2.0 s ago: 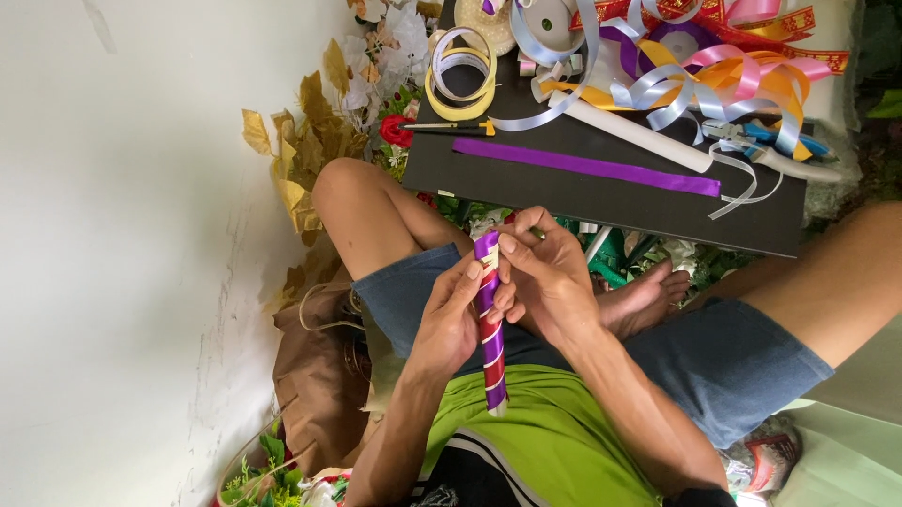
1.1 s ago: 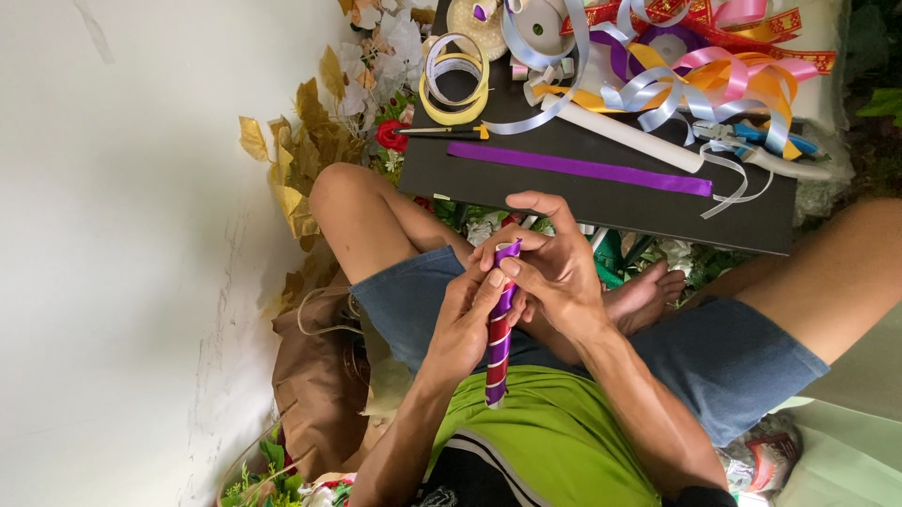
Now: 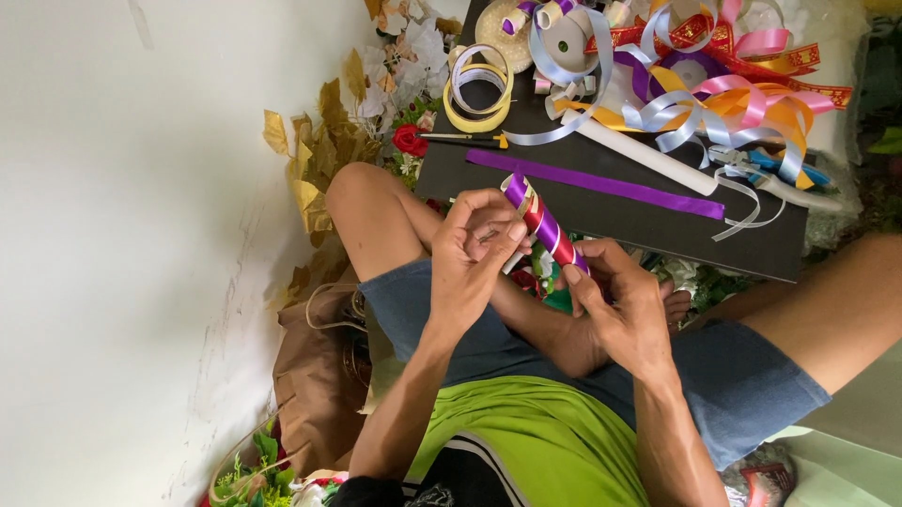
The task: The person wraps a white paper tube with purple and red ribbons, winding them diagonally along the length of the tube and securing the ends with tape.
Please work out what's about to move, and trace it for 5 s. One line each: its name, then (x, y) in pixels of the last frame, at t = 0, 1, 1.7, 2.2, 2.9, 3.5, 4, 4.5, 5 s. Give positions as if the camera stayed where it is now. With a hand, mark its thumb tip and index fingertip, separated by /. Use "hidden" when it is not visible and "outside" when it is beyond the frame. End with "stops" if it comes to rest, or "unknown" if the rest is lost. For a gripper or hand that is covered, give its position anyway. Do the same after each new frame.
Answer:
purple and red ribbon-wrapped tube: (555, 241) (565, 253) (565, 255) (576, 262) (576, 271) (566, 257) (578, 259) (579, 267) (572, 259)
thin gold ribbon: (523, 208) (535, 207) (541, 223) (552, 220) (555, 222) (546, 223) (561, 219) (562, 222) (555, 222)
left hand: (519, 226)/(513, 199) (529, 220)/(538, 227) (536, 227)/(542, 234) (541, 233)/(547, 240) (542, 232)/(547, 240) (542, 227)/(548, 234) (551, 234)/(556, 242) (550, 236)/(555, 247) (549, 234)/(549, 247)
right hand: (572, 268)/(561, 260) (581, 268)/(565, 271) (551, 263)/(549, 208) (554, 265)/(568, 200) (555, 271)/(569, 201) (551, 265)/(556, 207) (559, 265)/(579, 202) (560, 272)/(577, 203) (554, 274)/(575, 205)

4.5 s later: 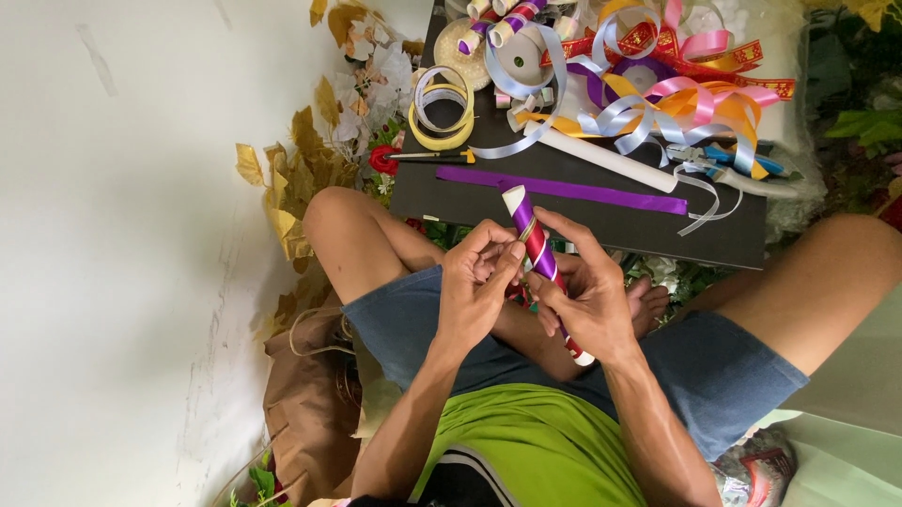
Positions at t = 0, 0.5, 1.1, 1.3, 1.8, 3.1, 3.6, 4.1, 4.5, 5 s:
purple and red ribbon-wrapped tube: (547, 273) (540, 266) (545, 262) (546, 264) (546, 267) (535, 257) (535, 257) (539, 253) (533, 252) (530, 253)
right hand: (530, 280)/(538, 212) (525, 282)/(537, 214) (537, 274)/(541, 214) (533, 275)/(543, 211) (528, 276)/(540, 210) (523, 264)/(524, 209) (530, 271)/(535, 215) (529, 260)/(537, 203) (529, 270)/(541, 210) (523, 271)/(535, 211)

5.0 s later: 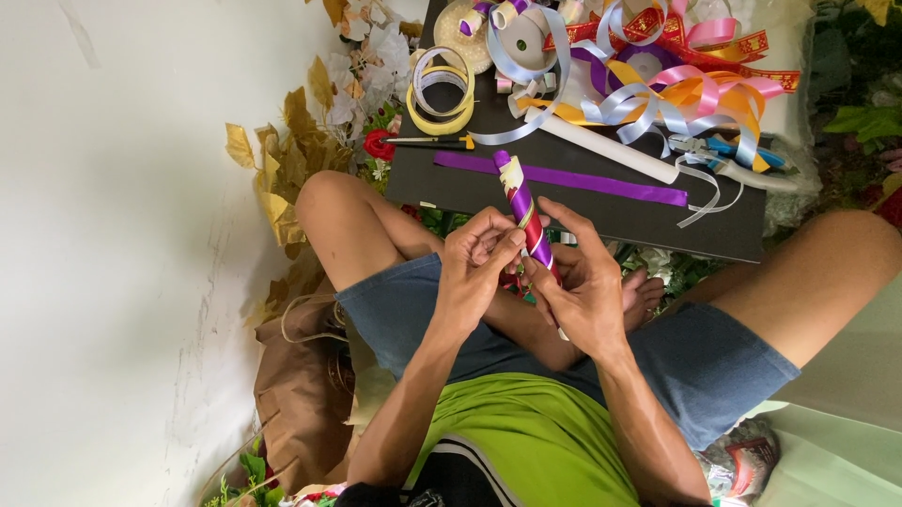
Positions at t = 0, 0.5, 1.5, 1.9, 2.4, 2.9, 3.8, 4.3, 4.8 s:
purple and red ribbon-wrapped tube: (536, 245) (527, 250) (513, 244) (508, 232) (504, 201) (497, 197) (514, 202) (520, 204) (523, 205)
thin gold ribbon: (526, 218) (516, 224) hidden hidden (469, 221) (473, 223) (483, 222) stops
left hand: (522, 233)/(524, 245) (517, 236)/(516, 251) (504, 235)/(496, 217) (467, 222)/(462, 223) (457, 191)/(457, 212) (453, 192)/(451, 203) (455, 191)/(459, 211) (462, 197)/(460, 217) (463, 201)/(461, 226)
right hand: (528, 263)/(542, 201) (514, 278)/(538, 204) (510, 252)/(508, 188) (516, 259)/(550, 171) (480, 239)/(475, 238) (487, 239)/(487, 250) (497, 229)/(500, 240) (503, 226)/(507, 236) (505, 228)/(509, 235)

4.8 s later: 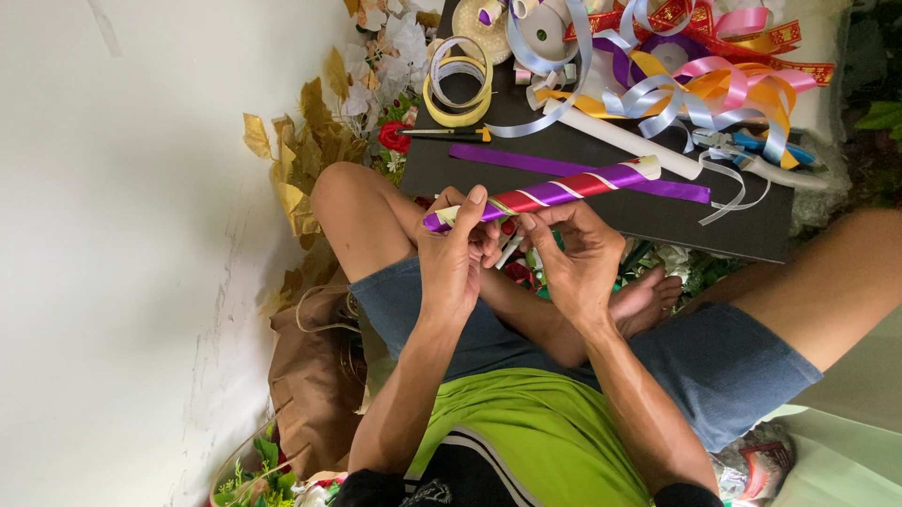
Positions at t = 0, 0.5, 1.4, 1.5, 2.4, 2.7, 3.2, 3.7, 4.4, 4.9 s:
purple and red ribbon-wrapped tube: (543, 194) (561, 203) (551, 198) (540, 204) (526, 209) (532, 213) (532, 217) (532, 225) stops
thin gold ribbon: (507, 210) (518, 219) (529, 242) stops
left hand: (481, 190)/(478, 215) (495, 203)/(492, 236) (511, 244)/(525, 258) (508, 246)/(520, 258) (510, 264)/(517, 249) (514, 255)/(525, 246) (513, 259)/(532, 245) (514, 258)/(539, 246) (518, 260)/(532, 248) (518, 257)/(530, 245)
right hand: (524, 218)/(528, 225) (523, 222)/(541, 221) (547, 238)/(552, 239) (559, 234)/(563, 237) (578, 226)/(582, 237) (579, 228)/(581, 237) (577, 225)/(579, 231) (575, 226)/(577, 233) (568, 230)/(569, 235) (564, 230)/(565, 235)

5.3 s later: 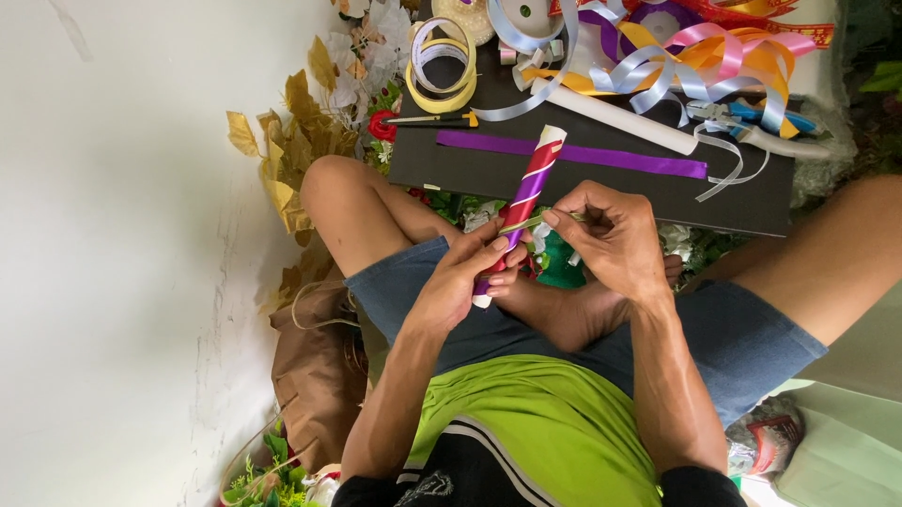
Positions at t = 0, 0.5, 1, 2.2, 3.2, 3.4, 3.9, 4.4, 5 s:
purple and red ribbon-wrapped tube: (517, 217) (518, 219) (517, 223) (511, 219) (518, 230) (517, 232) (518, 236) (514, 239) (499, 241)
right hand: (552, 213)/(555, 219) (547, 215)/(548, 219) (546, 218)/(547, 223) (545, 220)/(544, 224) (544, 220)/(545, 224) (541, 223)/(544, 227) (533, 228)/(534, 230) (530, 229)/(530, 233) (561, 212)/(562, 218)

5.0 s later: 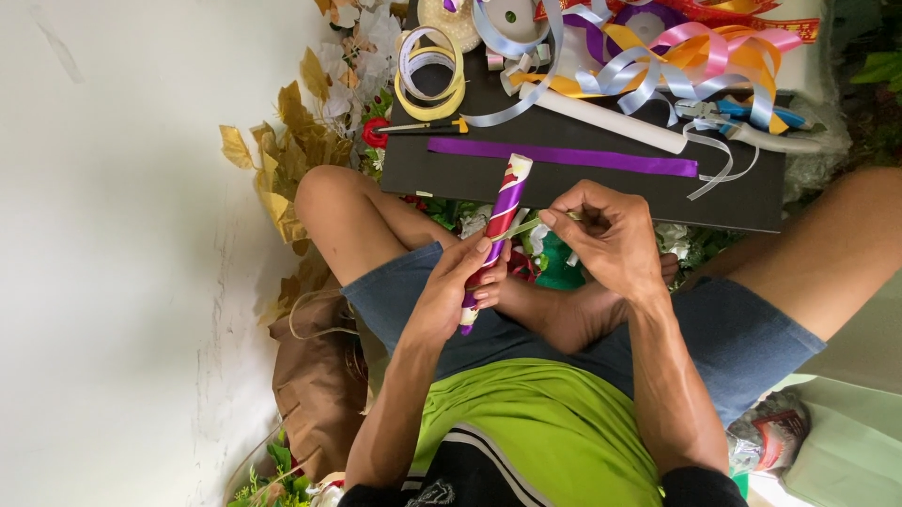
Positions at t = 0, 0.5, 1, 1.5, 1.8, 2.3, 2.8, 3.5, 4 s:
purple and red ribbon-wrapped tube: (492, 244) (496, 244) (495, 248) (497, 252) (497, 252) (499, 254) (499, 257) (492, 259) (492, 262)
right hand: (550, 213)/(551, 219) (549, 213)/(552, 219) (546, 217)/(549, 223) (543, 218)/(544, 223) (539, 218)/(541, 224) (536, 219)/(536, 224) (530, 221)/(533, 227) (554, 207)/(561, 214) (555, 205)/(565, 215)

